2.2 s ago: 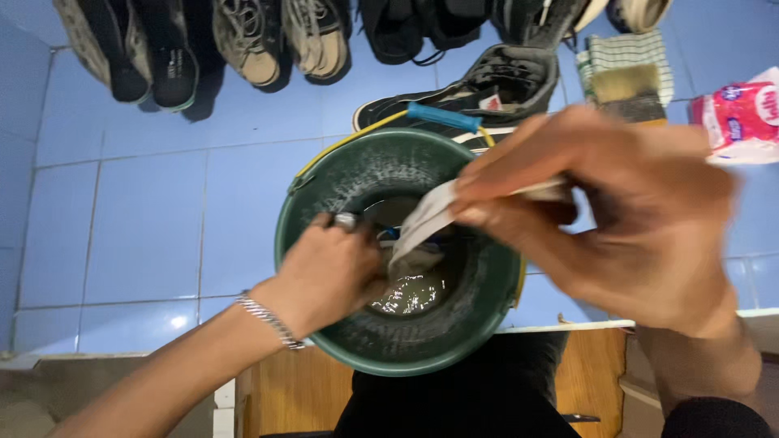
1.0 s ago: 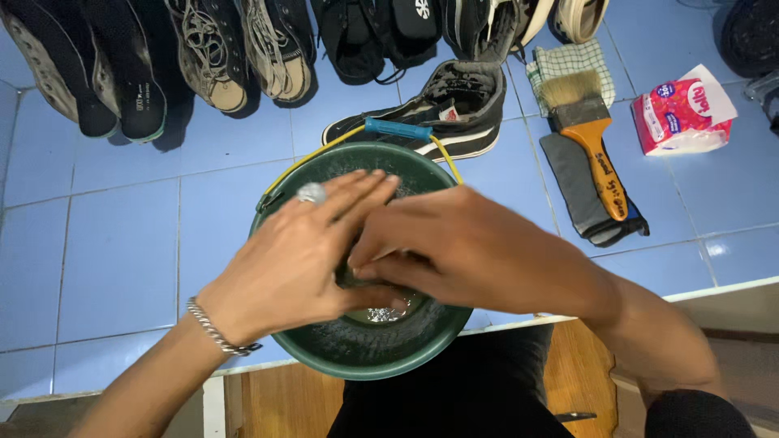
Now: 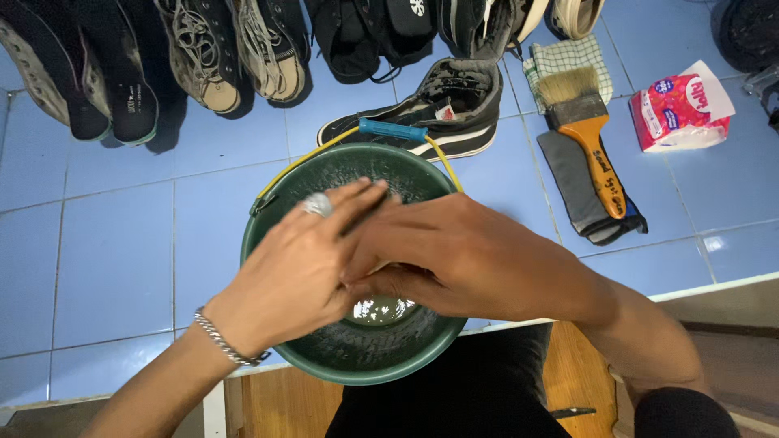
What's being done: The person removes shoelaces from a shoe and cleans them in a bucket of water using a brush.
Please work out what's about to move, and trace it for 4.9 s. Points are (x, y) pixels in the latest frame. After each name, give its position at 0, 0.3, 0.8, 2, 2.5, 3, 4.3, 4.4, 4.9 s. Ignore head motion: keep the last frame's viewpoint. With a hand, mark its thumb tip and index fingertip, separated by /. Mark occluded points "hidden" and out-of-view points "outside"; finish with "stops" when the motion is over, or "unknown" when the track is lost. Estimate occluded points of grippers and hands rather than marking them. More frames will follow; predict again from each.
white shoelaces: (380, 266) (385, 212) (354, 257) (373, 256) (376, 237) (364, 262) (379, 222) (356, 256) (378, 250)
left hand: (386, 284)/(392, 203) (372, 271)/(357, 241) (392, 301)/(375, 198) (399, 274)/(397, 239) (382, 306)/(361, 212) (376, 289)/(353, 265) (361, 293)/(356, 237) (373, 302)/(358, 221) (376, 283)/(363, 259)
right hand: (358, 296)/(359, 286) (410, 209)/(412, 195) (366, 292)/(364, 278) (384, 263)/(387, 259) (393, 249)/(390, 227) (379, 268)/(378, 259) (404, 223)/(413, 194) (365, 271)/(363, 262) (405, 253)/(412, 234)

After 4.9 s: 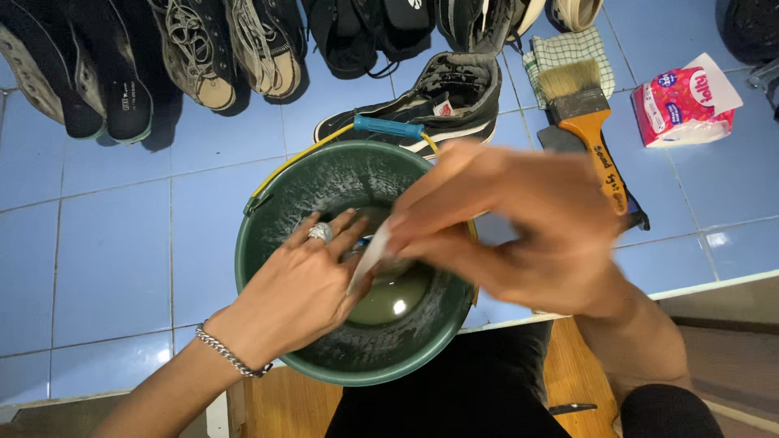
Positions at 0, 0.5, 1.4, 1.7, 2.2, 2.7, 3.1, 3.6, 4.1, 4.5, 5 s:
white shoelaces: (375, 249) (366, 254) (342, 266) (363, 246) (399, 212) (367, 267) (432, 178) (362, 212) (295, 237) (341, 246) (369, 272)
left hand: (374, 282)/(361, 257) (391, 323)/(381, 230) (389, 312)/(363, 210) (373, 285)/(384, 259) (377, 300)/(350, 230) (392, 280)/(386, 261) (380, 306)/(362, 219) (369, 263)/(363, 287) (254, 248)/(282, 264) (307, 305)/(297, 303) (309, 372)/(313, 250)
right hand: (400, 255)/(406, 235) (357, 285)/(361, 276) (351, 280)/(354, 271) (356, 313)/(345, 300) (414, 215)/(432, 191) (370, 274)/(371, 259) (464, 159)/(485, 132) (395, 276)/(374, 129) (399, 257)/(418, 277) (458, 208)/(480, 236) (377, 292)/(407, 287)

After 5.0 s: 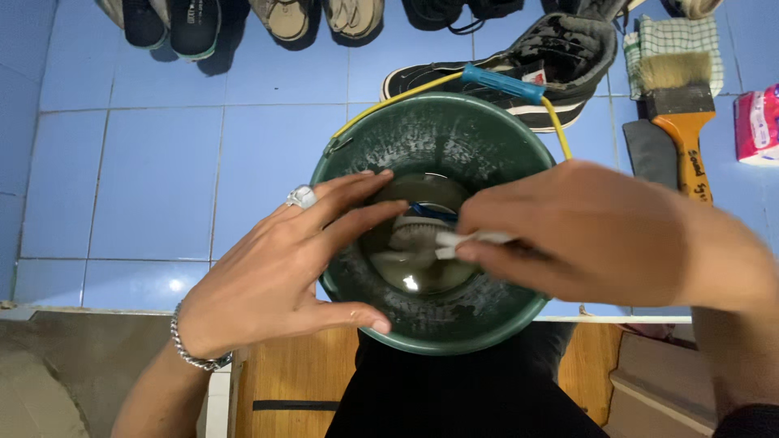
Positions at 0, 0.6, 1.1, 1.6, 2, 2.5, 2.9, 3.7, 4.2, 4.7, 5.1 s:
white shoelaces: (456, 243) (433, 259) (475, 211) (555, 171) (437, 261) (528, 175) (421, 261) (458, 247) (417, 249) (452, 219) (543, 153)
left hand: (390, 336)/(402, 209) (412, 291)/(426, 194) (465, 250)/(464, 237) (426, 250)/(393, 264) (477, 308)/(497, 225) (393, 242)/(387, 240) (382, 199)/(411, 126) (442, 228)/(412, 103) (429, 228)/(397, 96) (446, 278)/(462, 161) (461, 256)/(426, 244)
right hand: (467, 266)/(494, 267) (490, 262)/(488, 267) (525, 201)/(517, 210) (736, 110)/(685, 206) (460, 277)/(473, 296) (642, 161)/(618, 209) (439, 282)/(470, 290) (513, 221)/(517, 253) (429, 266)/(440, 245) (466, 234)/(498, 234) (628, 103)/(615, 157)

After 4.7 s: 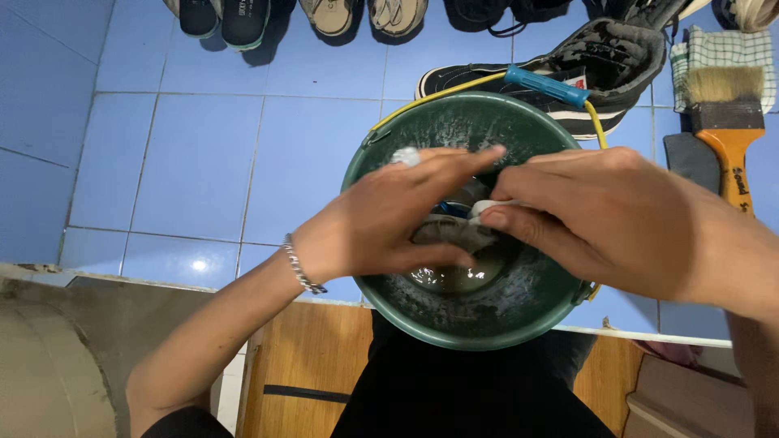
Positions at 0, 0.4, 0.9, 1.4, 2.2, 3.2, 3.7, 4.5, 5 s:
white shoelaces: (483, 213) (582, 153) (495, 214) (522, 184) (477, 216) (590, 217) (619, 205) (608, 220) (676, 211)
left hand: (473, 271)/(499, 156) (487, 252)/(451, 239) (485, 284)/(503, 150) (461, 228)/(426, 238) (514, 261)/(496, 207) (539, 267)/(490, 281) (489, 251)/(451, 254) (496, 258)/(474, 252) (513, 287)/(541, 178)
right hand: (497, 228)/(528, 231) (681, 100)/(660, 159) (523, 222)/(516, 229) (590, 164)/(577, 170) (489, 214)/(506, 237) (680, 168)/(685, 207) outside outside (723, 216)/(696, 226)

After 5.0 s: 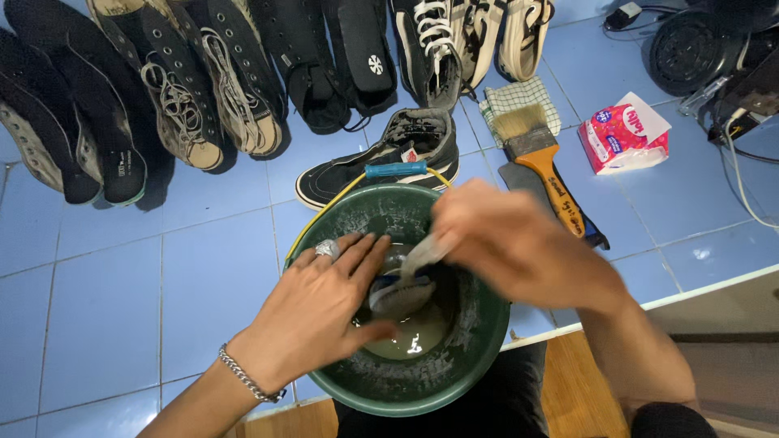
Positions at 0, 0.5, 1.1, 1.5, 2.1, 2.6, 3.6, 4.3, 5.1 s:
white shoelaces: (422, 255) (403, 279) (418, 259) (428, 246) (398, 281) (415, 258) (446, 239) (441, 240) hidden
left hand: (399, 339)/(385, 242) (400, 307)/(385, 301) (411, 302)/(409, 277) (388, 303)/(366, 292) (429, 335)/(411, 242) (392, 309)/(376, 294) (394, 337)/(384, 239) (369, 314)/(359, 317) (401, 304)/(400, 294)
right hand: (446, 251)/(442, 260) (424, 267)/(441, 280) (392, 288)/(421, 291) (478, 200)/(461, 220) (396, 271)/(407, 283) (450, 224)/(447, 246) (474, 229)/(466, 227) (516, 180)/(487, 208) (383, 307)/(410, 303)

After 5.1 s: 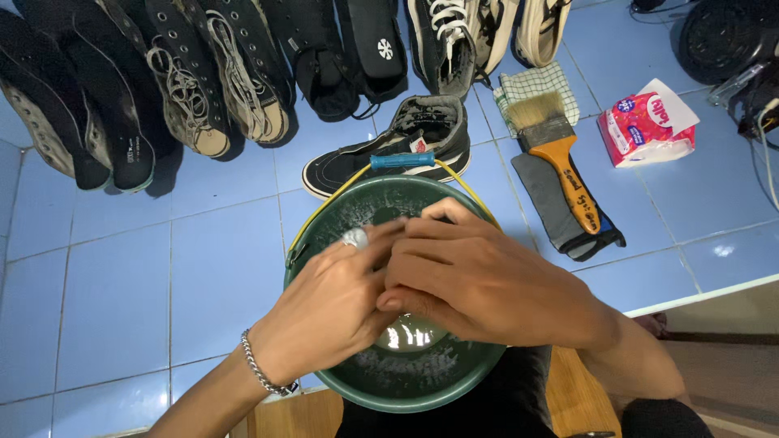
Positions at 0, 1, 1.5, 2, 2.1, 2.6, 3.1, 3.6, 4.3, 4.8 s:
white shoelaces: hidden (402, 275) (457, 228) (387, 295) (397, 276) (478, 205) (426, 243) (411, 270) (420, 219) (409, 270)
left hand: (405, 301)/(404, 291) (438, 339)/(430, 240) (413, 296)/(371, 310) (420, 307)/(409, 280) (418, 294)/(408, 283) (354, 302)/(355, 318) (415, 337)/(398, 230) (433, 282)/(429, 221) (397, 296)/(388, 296) (425, 336)/(401, 200)
right hand: (384, 307)/(412, 302) (397, 268)/(419, 284) (512, 180)/(493, 205) (383, 287)/(411, 296) (393, 279)/(415, 293) (575, 126)/(554, 167) (465, 216)/(468, 240) (403, 258)/(434, 272) (482, 120)/(500, 179) (415, 273)/(408, 266)

